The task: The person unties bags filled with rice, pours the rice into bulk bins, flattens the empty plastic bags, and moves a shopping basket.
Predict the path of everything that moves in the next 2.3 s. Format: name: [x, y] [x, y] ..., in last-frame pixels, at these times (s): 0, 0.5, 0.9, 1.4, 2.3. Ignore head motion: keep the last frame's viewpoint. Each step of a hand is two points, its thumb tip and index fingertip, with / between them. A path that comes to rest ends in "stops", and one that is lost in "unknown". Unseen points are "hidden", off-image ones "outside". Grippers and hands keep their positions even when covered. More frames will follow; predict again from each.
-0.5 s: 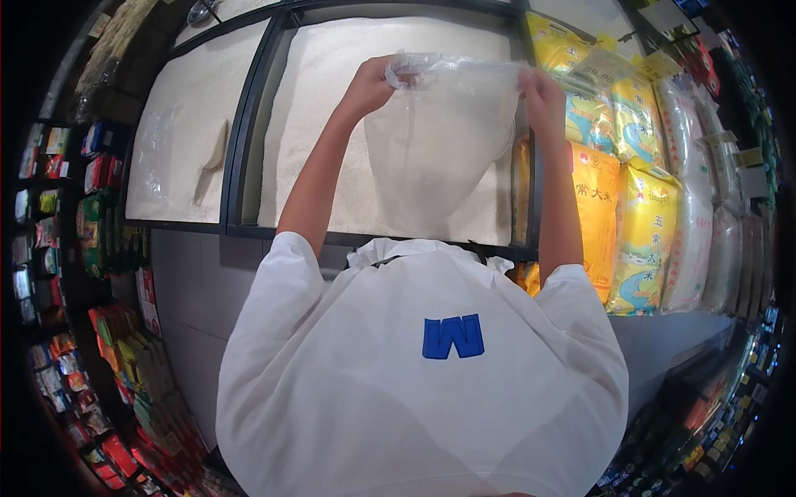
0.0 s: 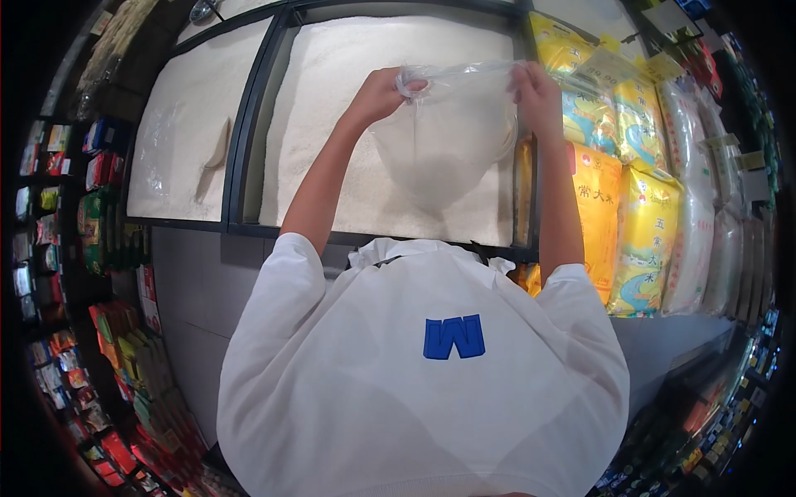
clear plastic bag: [448, 134] [416, 44] [374, 111] [376, 130] [386, 156]
left hand: [422, 88]/[417, 84] [328, 20]/[317, 9] [289, 141]/[304, 143] [343, 184]/[329, 171] [438, 249]/[445, 237]
right hand: [516, 68]/[512, 75] [504, 23]/[502, 14] [389, 184]/[383, 171] [429, 212]/[431, 203] [477, 274]/[479, 269]

